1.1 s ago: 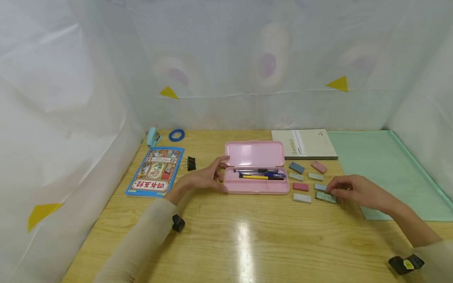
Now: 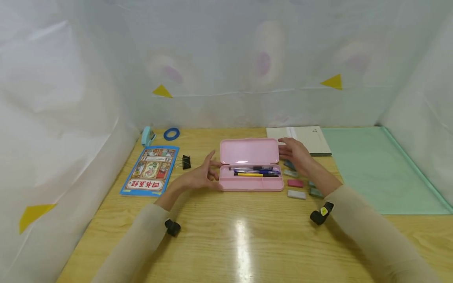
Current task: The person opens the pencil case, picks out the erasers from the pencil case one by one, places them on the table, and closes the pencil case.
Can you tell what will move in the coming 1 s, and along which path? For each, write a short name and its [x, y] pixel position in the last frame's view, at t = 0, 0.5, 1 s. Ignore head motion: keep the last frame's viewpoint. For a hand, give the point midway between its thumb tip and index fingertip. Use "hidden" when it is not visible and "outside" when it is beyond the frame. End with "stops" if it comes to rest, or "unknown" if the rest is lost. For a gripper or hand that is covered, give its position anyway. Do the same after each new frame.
pink pencil case: [251, 167] [251, 172] [250, 177]
left hand: [221, 167] [225, 178] [226, 178]
right hand: [283, 138] [281, 142] [256, 177]

